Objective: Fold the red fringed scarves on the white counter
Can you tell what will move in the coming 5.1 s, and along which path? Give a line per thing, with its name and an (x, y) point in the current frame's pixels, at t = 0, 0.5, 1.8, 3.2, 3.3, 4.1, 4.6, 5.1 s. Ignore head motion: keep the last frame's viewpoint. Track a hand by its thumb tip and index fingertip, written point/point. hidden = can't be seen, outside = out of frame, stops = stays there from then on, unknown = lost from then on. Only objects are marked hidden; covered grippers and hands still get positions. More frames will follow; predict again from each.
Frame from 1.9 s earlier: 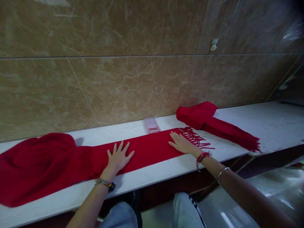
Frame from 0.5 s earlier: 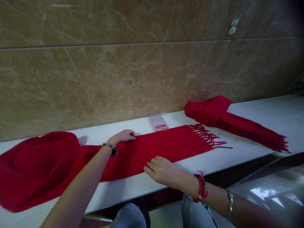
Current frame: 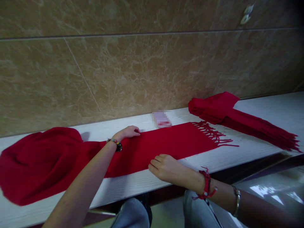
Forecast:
red fringed scarf: (90, 157) (91, 156) (99, 156) (150, 135) (150, 136) (140, 143) (136, 147) (134, 146)
left hand: (139, 135)/(140, 136) (139, 135)/(140, 135) (152, 131)/(152, 130) (193, 117)/(194, 117) (193, 117)/(194, 117) (179, 148)/(182, 143) (181, 148)/(185, 142) (186, 146)/(187, 144)
right hand: (153, 169)/(152, 171) (154, 170)/(154, 171) (165, 161)/(162, 163) (218, 141)/(208, 134) (219, 141)/(209, 135) (204, 143)/(198, 143) (204, 142)/(199, 142) (207, 142)/(203, 142)

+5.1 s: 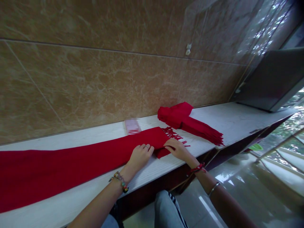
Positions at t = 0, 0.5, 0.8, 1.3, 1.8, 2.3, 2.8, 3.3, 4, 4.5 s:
red fringed scarf: (95, 160) (98, 157) (98, 161) (99, 165) (92, 168) (88, 166) (89, 164) (88, 162) (90, 153) (88, 155)
left hand: (149, 152)/(151, 151) (132, 152)/(137, 150) (128, 159)/(136, 156) (136, 164)/(143, 162) (139, 164)/(143, 163) (128, 161)/(135, 155) (111, 163)/(121, 156) (114, 160)/(121, 153) (105, 152)/(110, 150) (110, 160)/(112, 153)
right hand: (166, 146)/(163, 147) (167, 145)/(165, 146) (169, 147)/(166, 148) (171, 153)/(167, 154) (149, 143)/(147, 134) (148, 142)/(148, 134) (142, 156)/(137, 149) (137, 153)/(134, 151) (135, 150)/(136, 150) (135, 148)/(137, 148)

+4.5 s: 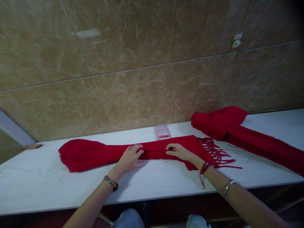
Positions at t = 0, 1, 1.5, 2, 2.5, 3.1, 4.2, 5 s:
red fringed scarf: (127, 151) (135, 148) (136, 152) (138, 152) (138, 154) (138, 154) (137, 148) (138, 149)
left hand: (143, 159)/(144, 153) (91, 143)/(93, 144) (127, 159)/(130, 154) (128, 158)/(131, 156) (128, 164)/(134, 159) (139, 165)/(143, 162) (150, 159)/(151, 159) (151, 158)/(150, 158)
right hand: (165, 153)/(167, 153) (167, 153)/(168, 153) (166, 155)/(166, 154) (165, 155)/(165, 155) (166, 161)/(165, 161) (166, 161)/(163, 161) (158, 159)/(156, 158) (156, 157)/(156, 157)

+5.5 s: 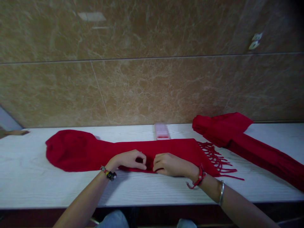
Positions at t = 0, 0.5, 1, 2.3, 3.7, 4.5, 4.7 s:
red fringed scarf: (134, 148) (137, 162) (138, 158) (139, 158) (137, 153) stops
left hand: (146, 168)/(144, 168) (140, 157)/(143, 151) (136, 151)/(139, 148) (141, 153)/(139, 142) (125, 161)/(129, 159) (128, 160)/(132, 157) (130, 161)/(133, 156)
right hand: (155, 172)/(154, 175) (157, 176)/(157, 179) (160, 173)/(156, 177) (155, 174)/(152, 151) (144, 166)/(141, 164) (144, 161)/(141, 157) (144, 157)/(142, 158)

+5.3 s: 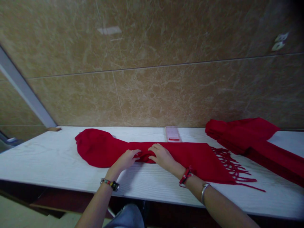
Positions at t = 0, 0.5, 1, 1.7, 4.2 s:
left hand: (138, 157)/(143, 153) (129, 151)/(132, 148) (134, 157)/(137, 155) (130, 154)/(132, 154) (139, 147)/(138, 140)
right hand: (151, 157)/(148, 152) (149, 153)/(149, 154) (149, 154)/(146, 149) (149, 154)/(147, 153) (147, 172)/(145, 174)

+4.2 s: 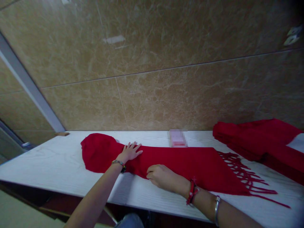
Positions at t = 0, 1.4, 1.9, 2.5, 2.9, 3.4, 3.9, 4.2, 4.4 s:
left hand: (142, 152)/(141, 145) (128, 156)/(131, 154) (130, 159)/(133, 158) (125, 156)/(126, 156) (121, 162)/(125, 162) (120, 174)/(124, 176) (126, 163)/(128, 165) (139, 167)/(141, 156) (137, 167)/(140, 154)
right hand: (150, 179)/(149, 181) (154, 158)/(151, 158) (154, 157)/(151, 158) (150, 159)/(148, 160) (151, 160)/(149, 161) (149, 181)/(146, 181) (152, 182)/(147, 181) (151, 187)/(143, 176) (150, 188)/(142, 177)

